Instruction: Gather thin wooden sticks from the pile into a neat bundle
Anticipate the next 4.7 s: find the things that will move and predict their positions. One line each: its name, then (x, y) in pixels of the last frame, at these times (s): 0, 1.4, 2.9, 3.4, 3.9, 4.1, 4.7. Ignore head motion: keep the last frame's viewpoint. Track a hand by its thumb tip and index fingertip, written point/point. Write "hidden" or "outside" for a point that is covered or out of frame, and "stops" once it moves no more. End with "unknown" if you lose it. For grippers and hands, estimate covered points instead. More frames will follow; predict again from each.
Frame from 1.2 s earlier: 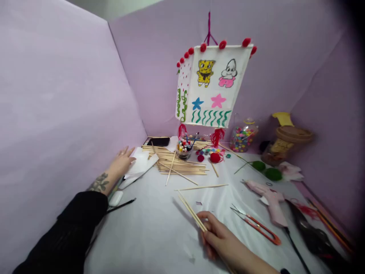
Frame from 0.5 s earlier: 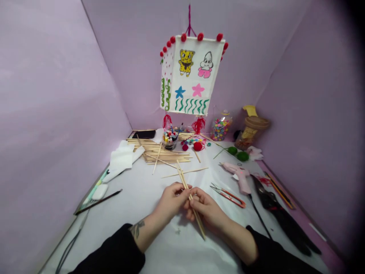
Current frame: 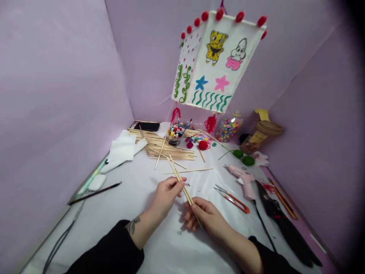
bundle of thin wooden sticks: (185, 191) (179, 184) (160, 177) (144, 167) (147, 169) (154, 175) (160, 178)
thin wooden stick: (160, 152) (160, 152) (160, 152) (157, 153) (176, 149) (176, 156) (159, 175)
left hand: (185, 181)/(186, 186) (182, 179)/(184, 182) (155, 164)/(156, 165) (139, 158)/(139, 157) (149, 157)/(152, 158) (154, 159)/(159, 161) (161, 165)/(164, 168)
right hand: (190, 204)/(185, 208) (188, 205)/(189, 214) (192, 139)/(193, 142) (153, 161)/(153, 162) (184, 144)/(190, 144) (185, 144)/(191, 142) (158, 149)/(161, 153)

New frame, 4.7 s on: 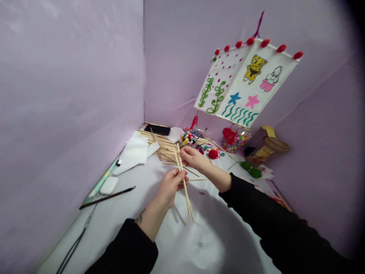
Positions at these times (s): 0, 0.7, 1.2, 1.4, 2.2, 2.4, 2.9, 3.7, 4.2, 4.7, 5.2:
bundle of thin wooden sticks: (185, 185) (163, 178) (167, 179) (157, 174) (172, 173) (170, 173) (160, 173) (162, 175) (163, 177) (178, 181) (233, 202)
thin wooden stick: (182, 181) (173, 176) (170, 171) stops
left hand: (187, 171)/(186, 175) (165, 164)/(164, 163) (161, 164)/(163, 162) (156, 167)/(156, 166) (176, 166)/(174, 166) (167, 164)/(167, 162) (159, 167)/(157, 163) (164, 169)/(162, 166) (164, 169)/(161, 167) (182, 170)/(177, 167) (233, 206)/(232, 201)
right hand: (177, 154)/(179, 158) (170, 147)/(171, 151) (177, 172)/(180, 177) (183, 167)/(183, 167) (177, 173)/(182, 178) (177, 171)/(182, 176) (179, 154)/(178, 153) (179, 154)/(179, 155) unknown

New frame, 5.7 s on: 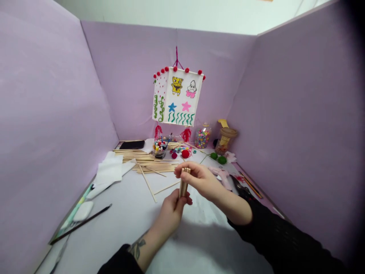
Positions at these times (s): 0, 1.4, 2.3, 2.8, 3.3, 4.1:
bundle of thin wooden sticks: (184, 186) (171, 193) (171, 198) (164, 194) (156, 192) (144, 193)
thin wooden stick: hidden (173, 190) (194, 191) (189, 141) hidden hidden
left hand: (185, 196)/(188, 198) (175, 189)/(176, 189) (175, 190)/(174, 191) (166, 186)/(165, 186) (154, 187)/(153, 185) (142, 187)/(142, 183)
right hand: (178, 175)/(176, 173) (163, 159)/(168, 161) (178, 153)/(184, 155) (204, 138)/(205, 142) unknown

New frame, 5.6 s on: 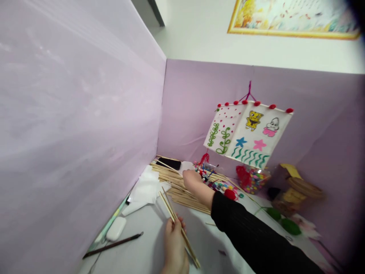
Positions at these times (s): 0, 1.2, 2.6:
bundle of thin wooden sticks: (179, 227) (210, 201) (209, 197)
thin wooden stick: (174, 170) (288, 233) (356, 241)
left hand: (181, 218)/(178, 215) (203, 208)/(208, 207) outside/(219, 262)
right hand: (180, 181)/(182, 180) outside outside

